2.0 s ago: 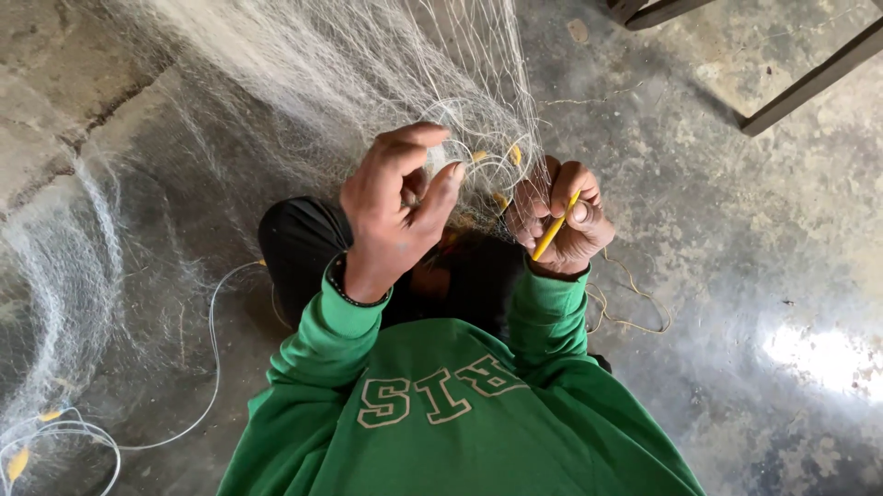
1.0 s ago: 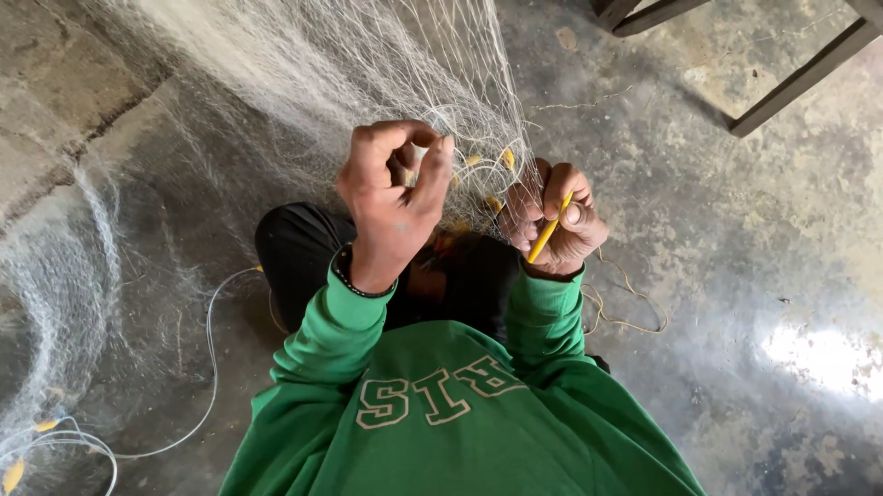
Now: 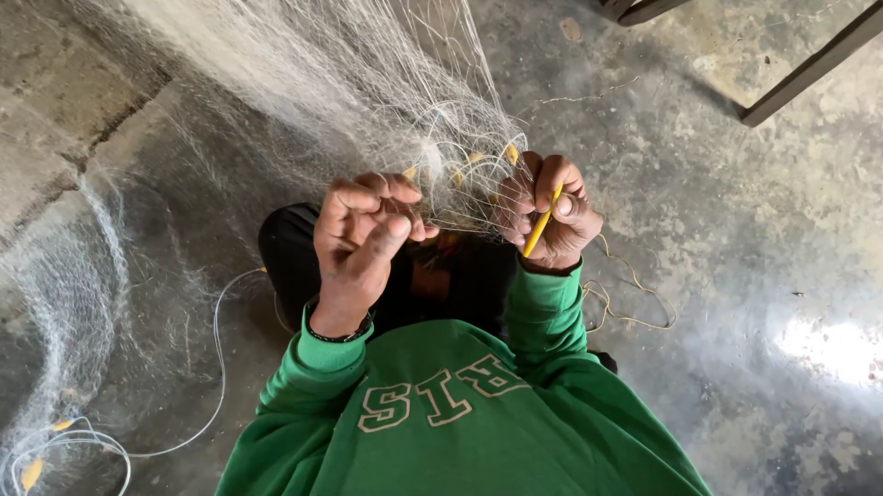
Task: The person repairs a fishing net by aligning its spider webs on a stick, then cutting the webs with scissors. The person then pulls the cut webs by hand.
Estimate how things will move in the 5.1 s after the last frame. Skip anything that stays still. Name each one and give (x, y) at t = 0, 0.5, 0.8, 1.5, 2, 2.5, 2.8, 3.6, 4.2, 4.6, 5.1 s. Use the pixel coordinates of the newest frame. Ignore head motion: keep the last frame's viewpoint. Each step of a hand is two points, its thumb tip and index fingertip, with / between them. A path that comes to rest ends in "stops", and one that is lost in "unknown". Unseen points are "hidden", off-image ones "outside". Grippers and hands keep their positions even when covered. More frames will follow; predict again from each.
white fishing net with yellow floats: (359, 85) (352, 94) (359, 104) (374, 123) (348, 126) (397, 114) (396, 110) (349, 101) (339, 125) (342, 127) (357, 120)
yellow netting needle stick: (541, 223) (537, 214) (525, 209) (548, 227) (569, 207) (519, 271) (473, 207) (460, 268) (453, 256) (492, 250) (413, 366)
left hand: (397, 225)/(373, 218) (374, 232)/(360, 217) (378, 235)/(354, 237) (389, 248)/(371, 232) (386, 233)/(376, 231) (411, 236)/(403, 220) (406, 241)/(399, 216) (367, 241)/(370, 200) (384, 238)/(330, 207) (367, 238)/(344, 238) (354, 248)/(358, 239)
right hand: (560, 206)/(547, 206) (555, 198)/(543, 198) (541, 191)/(527, 193) (568, 210)/(551, 208) (591, 187)/(585, 189) (521, 269)/(512, 271) (482, 210)/(479, 207) (448, 305)/(447, 302) (439, 265)/(438, 231) (478, 255)/(463, 235) (412, 362)/(376, 358)

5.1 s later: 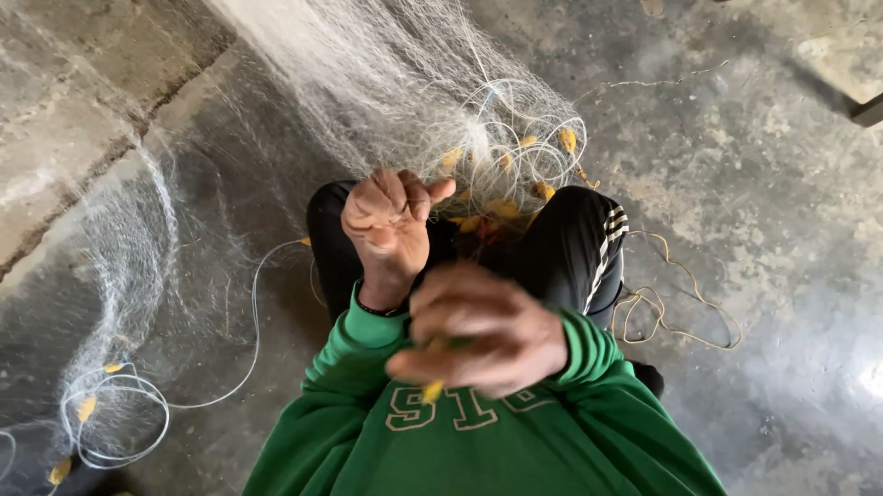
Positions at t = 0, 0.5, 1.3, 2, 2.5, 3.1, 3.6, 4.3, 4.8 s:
white fishing net with yellow floats: (400, 94) (390, 85) (368, 70) (387, 70) (379, 79) (366, 84) (378, 88) (385, 102) (390, 100)
yellow netting needle stick: (436, 379) (429, 304) (419, 195) (607, 155) (512, 123) (462, 121) (470, 185) (419, 200) (431, 214)
left hand: (385, 237)/(392, 227) (361, 232)/(390, 210) (410, 231)/(403, 221) (395, 187)/(393, 206) (401, 205)/(401, 206) (423, 216)/(402, 216) (424, 212)/(405, 219) (399, 248)/(406, 237) (397, 237)/(420, 234)
right hand: (435, 375)/(396, 363) (518, 326)/(500, 341) (426, 192)/(424, 183) (584, 153)/(572, 150) (455, 164)/(441, 168) (398, 149)/(376, 154) (404, 213)/(380, 210) (435, 196)/(430, 203) (437, 213)/(445, 220)

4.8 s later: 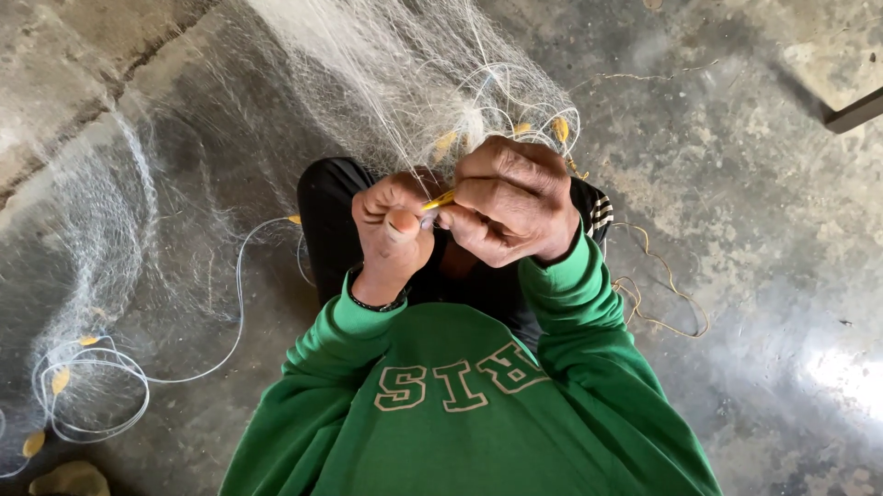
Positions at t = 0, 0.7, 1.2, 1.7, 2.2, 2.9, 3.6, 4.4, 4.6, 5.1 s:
white fishing net with yellow floats: (400, 80) (414, 69) (428, 69) (417, 71) (402, 63) (385, 49) (375, 45) (368, 60) (373, 63) (378, 68)
yellow netting needle stick: (441, 200) (508, 409) (643, 337) (698, 254) (712, 157) (610, 147) (435, 184) (373, 326) (396, 356) (435, 218)
left hand: (403, 219)/(422, 217) (425, 174)/(439, 196) (416, 161)/(420, 175) (423, 191)/(440, 189) (396, 212)/(414, 211) (378, 243)/(389, 233) (413, 260)/(409, 239) (411, 230)/(395, 226) (403, 235)/(389, 210) (330, 261)/(380, 222)
right hand: (449, 199)/(455, 206) (488, 407)/(486, 398) (738, 395)/(740, 409) (871, 304)/outside (714, 151)/(702, 162) (612, 156)/(605, 139) (449, 189)/(456, 188) (340, 400)/(333, 410) (365, 413)/(347, 411) (449, 228)/(446, 229)

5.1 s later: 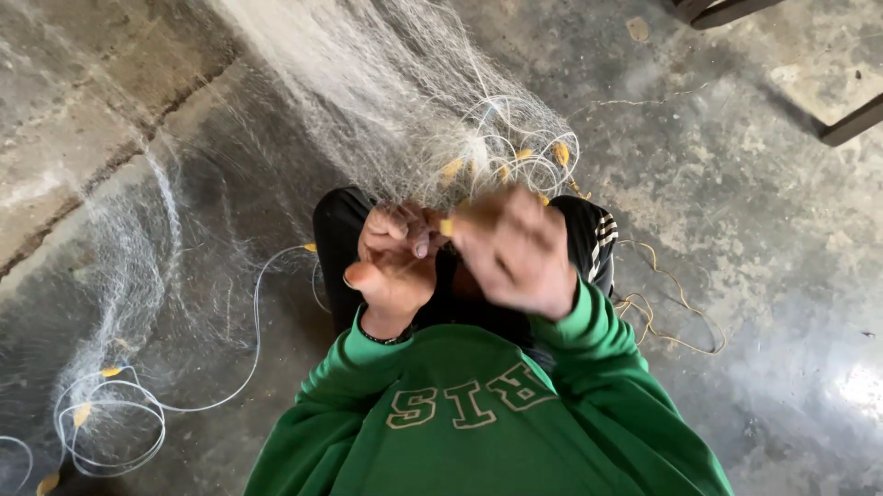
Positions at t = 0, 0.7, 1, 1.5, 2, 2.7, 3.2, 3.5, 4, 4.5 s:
white fishing net with yellow floats: (393, 99) (394, 94) (399, 94) (407, 91) (404, 90) (421, 81) (428, 89) stops
yellow netting needle stick: (448, 227) (424, 242) (461, 204) (449, 220) (467, 193) (549, 313) (542, 319) (512, 291) (509, 282) (495, 375)
left hand: (351, 275)/(396, 238) (354, 215)/(422, 227) (344, 240)/(413, 233) (359, 209)/(424, 225) (358, 225)/(413, 222) (433, 187)/(434, 199) (417, 189)/(427, 208) (418, 187)/(428, 206) (428, 190)/(430, 206) (430, 198)/(419, 196)
right hand: (461, 236)/(459, 237) (428, 234)/(418, 232) (461, 207)/(447, 174) (453, 219)/(442, 203) (464, 196)/(456, 168) (564, 371)/(556, 366) (542, 311)/(525, 320) (510, 286)/(498, 291) (509, 283)/(496, 280) (493, 373)/(491, 358)

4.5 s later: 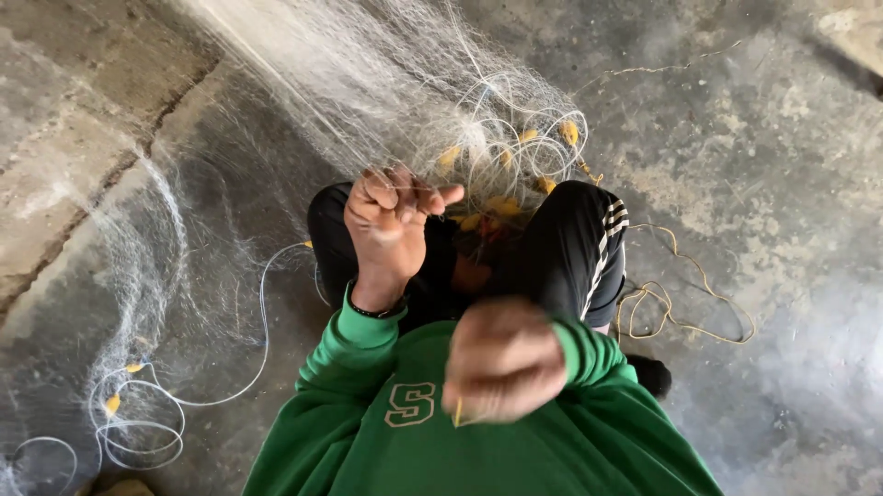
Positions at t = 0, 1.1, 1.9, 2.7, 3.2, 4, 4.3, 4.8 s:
white fishing net with yellow floats: (389, 90) (347, 86) (365, 85) (358, 98) (353, 85) (391, 86) (395, 81) (387, 80)
yellow netting needle stick: (458, 411) (394, 260) hidden hidden (465, 314) (473, 346) (502, 339) (534, 295)
left hand: (401, 210)/(393, 206) (396, 232)/(404, 248) (386, 178)/(379, 206) (334, 245)/(405, 232) (387, 190)/(407, 212) (405, 183)/(390, 208) (404, 183)/(391, 207) (354, 197)/(358, 206)
right hand: (459, 406)/(452, 395) (391, 250)/(401, 256) (499, 391)/(456, 393) (408, 209)/(349, 213) (457, 340)/(465, 351) (466, 352)/(457, 351) (500, 346)/(487, 349) (569, 300)/(553, 298)

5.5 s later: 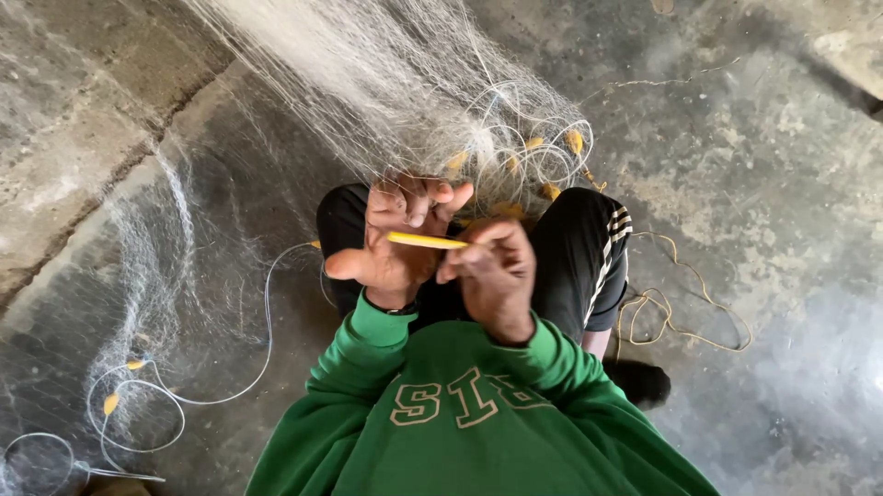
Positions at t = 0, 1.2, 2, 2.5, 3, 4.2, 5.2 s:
white fishing net with yellow floats: (393, 90) (403, 97) (363, 67) (358, 84) (381, 69) stops
yellow netting needle stick: (430, 241) (411, 256) (382, 256) (359, 254) (392, 244) stops
small red-handled scissors: hidden hidden (473, 277) (579, 256) hidden (442, 198) (435, 197)
left hand: (334, 273)/(396, 216) (362, 223)/(407, 224) (336, 229)/(369, 217) (322, 234)/(350, 223) (348, 234)/(390, 214) (339, 223)/(400, 228) (338, 214)/(388, 223)
right hand: (470, 255)/(476, 247) (485, 257)/(480, 257) (487, 278)/(483, 268) (595, 217)/(600, 213) (481, 301)/(480, 283) (437, 199)/(439, 192) (433, 208)/(431, 198)

